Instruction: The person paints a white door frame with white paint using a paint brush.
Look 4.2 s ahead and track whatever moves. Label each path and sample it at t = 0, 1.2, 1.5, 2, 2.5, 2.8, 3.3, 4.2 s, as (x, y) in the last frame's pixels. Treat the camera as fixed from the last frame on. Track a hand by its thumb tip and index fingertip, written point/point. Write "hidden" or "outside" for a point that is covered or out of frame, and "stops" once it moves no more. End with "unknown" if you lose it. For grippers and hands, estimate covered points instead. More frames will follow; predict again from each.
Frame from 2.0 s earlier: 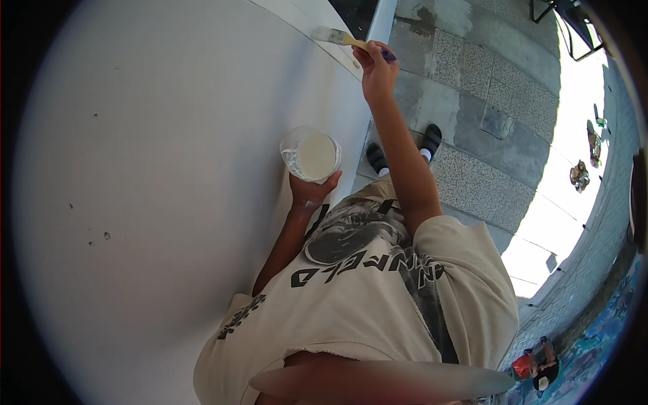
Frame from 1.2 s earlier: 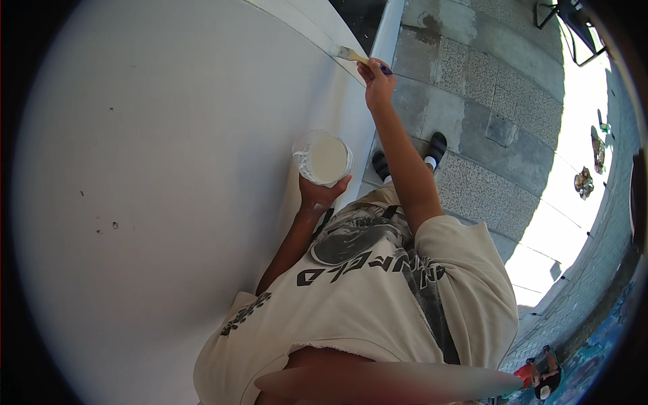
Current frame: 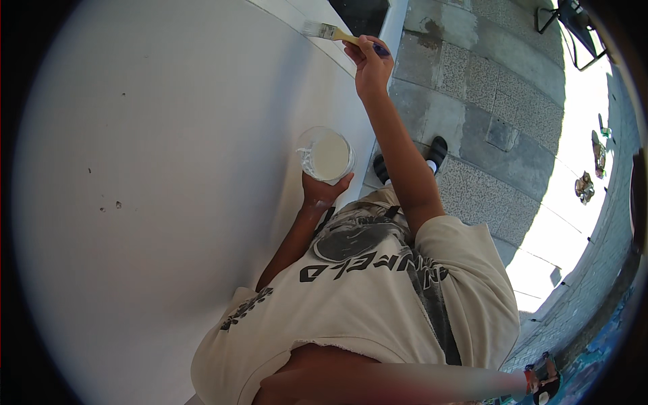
paint brush with purple-tipped handle: (346, 37) (345, 41) (356, 54) (339, 35) (361, 67) (344, 43) stops
right hand: (365, 39)/(363, 38) (356, 41)/(358, 41) (368, 53)/(368, 54) (362, 38)/(362, 37) (371, 66)/(372, 66) (363, 44)/(364, 42) (367, 44)/(368, 44) (367, 47)/(366, 47)

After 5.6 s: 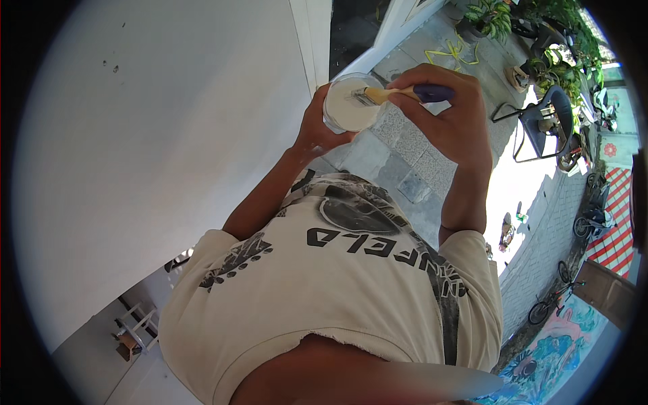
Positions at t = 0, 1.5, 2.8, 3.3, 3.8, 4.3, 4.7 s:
paint brush with purple-tipped handle: (397, 94) (374, 107) (376, 105) (381, 95) (344, 103) (327, 107) (326, 93)
clear plastic cup of white paint: (352, 103) (357, 96) (358, 92) (332, 106) (284, 137) (255, 143) (256, 145)
left hand: (359, 132)/(340, 86) (369, 127)/(346, 80) (368, 121)/(345, 80) (344, 129)/(322, 99) (299, 155)/(291, 131) (274, 159)/(262, 126) (274, 161)/(264, 128)
right hand: (395, 98)/(397, 88) (369, 114)/(376, 105) (374, 106)/(381, 95) (401, 96)/(400, 96) (354, 106)/(353, 106) (332, 106)/(331, 107) (335, 96)/(334, 96)

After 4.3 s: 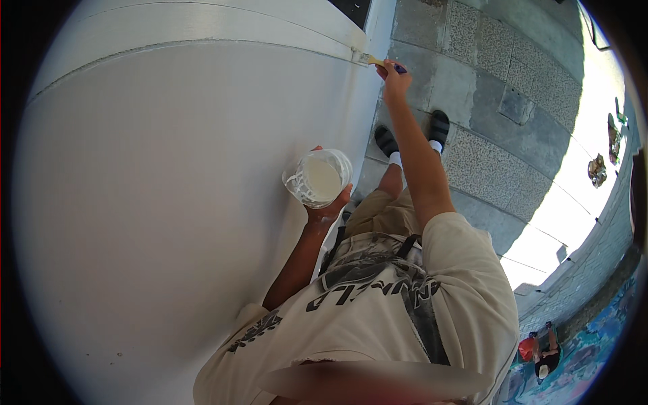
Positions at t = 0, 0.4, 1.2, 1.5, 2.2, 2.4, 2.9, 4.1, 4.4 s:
paint brush with purple-tipped handle: (380, 63) (367, 53) (376, 60) (351, 43) (351, 48) (365, 50) (352, 37) (357, 51) (359, 44)
clear plastic cup of white paint: (318, 178) (320, 181) (322, 184) (323, 186) (326, 190) stops
left hand: (350, 185)/(314, 152) (351, 189)/(318, 153) (353, 193)/(320, 156) (354, 196)/(321, 160) (356, 199)/(327, 163) stops
right hand: (385, 59)/(385, 59) (382, 52)/(380, 50) (382, 58)/(382, 58) (368, 46)/(367, 44) (368, 48)/(365, 46) (376, 49)/(375, 48) (374, 39)/(372, 37) (366, 50)/(365, 49) (374, 43)/(371, 42)

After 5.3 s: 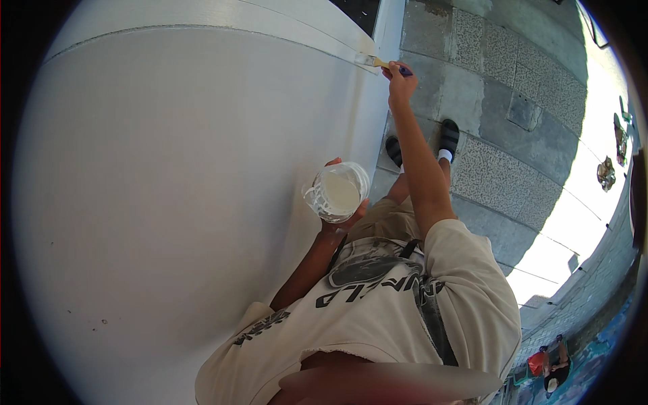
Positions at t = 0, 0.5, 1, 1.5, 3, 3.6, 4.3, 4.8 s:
paint brush with purple-tipped handle: (383, 64) (355, 52) (339, 34) (379, 53) (379, 55) (476, 26) (421, 176) (412, 172)
clear plastic cup of white paint: (337, 191) (339, 192) (334, 183) (337, 176) (335, 169) (405, 144) (413, 127) (407, 125)
left hand: (368, 201)/(337, 164) (370, 201)/(340, 164) (366, 194)/(334, 156) (367, 185)/(333, 151) (371, 177)/(327, 150) (423, 173)/(381, 128) (442, 158)/(386, 104) (439, 157)/(381, 106)
right hand: (389, 62)/(389, 61) (371, 52)/(368, 51) (350, 29)/(350, 32) (384, 46)/(384, 48) (385, 50)/(388, 51) (500, 23)/(495, 14) (426, 180)/(422, 164) (418, 176)/(410, 166)

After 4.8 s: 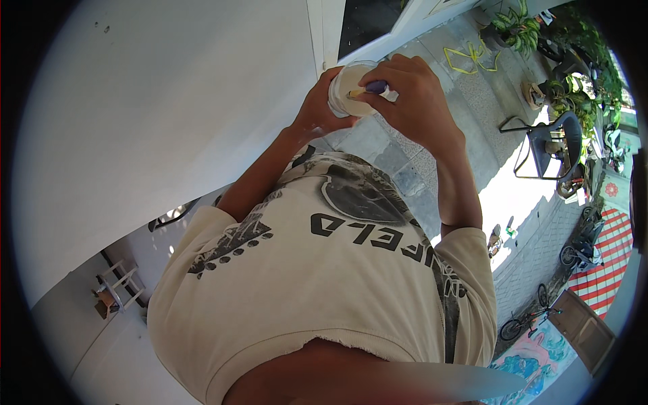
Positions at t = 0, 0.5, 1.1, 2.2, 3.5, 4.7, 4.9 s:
paint brush with purple-tipped handle: (366, 90) (392, 81) (400, 91) (340, 73) (343, 70) (346, 51) (343, 74)
clear plastic cup of white paint: (354, 89) (356, 87) (353, 82) (270, 102) (261, 104) stops
left hand: (361, 120)/(347, 69) (360, 119)/(344, 71) (358, 114)/(340, 70) (295, 122)/(280, 87) (282, 124)/(274, 90) stops
right hand: (366, 96)/(368, 85) (392, 79)/(404, 71) (407, 88)/(419, 89) (346, 75)/(344, 75) (349, 71)/(347, 71) (356, 56)/(354, 55) (349, 76)/(348, 77)

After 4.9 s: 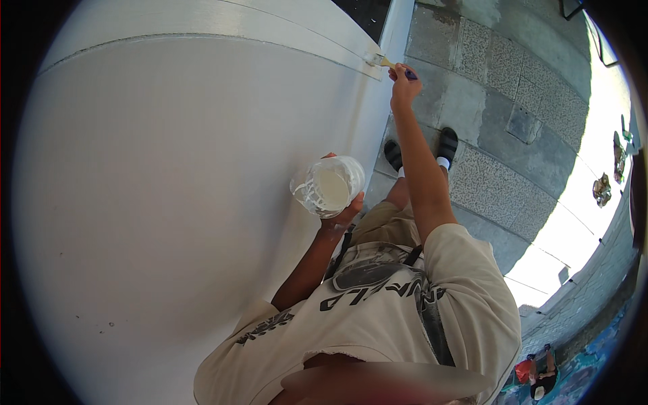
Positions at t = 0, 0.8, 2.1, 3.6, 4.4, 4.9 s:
paint brush with purple-tipped handle: (390, 65) (388, 67) (390, 64) (290, 152) (299, 228) (294, 278)
clear plastic cup of white paint: (328, 186) (329, 188) (334, 183) hidden (334, 312) (351, 301)
right hand: (397, 64)/(397, 64) (394, 65)/(394, 65) (397, 63)/(396, 63) (298, 134)/(299, 133) (304, 219)/(303, 216) (282, 282)/(274, 264)

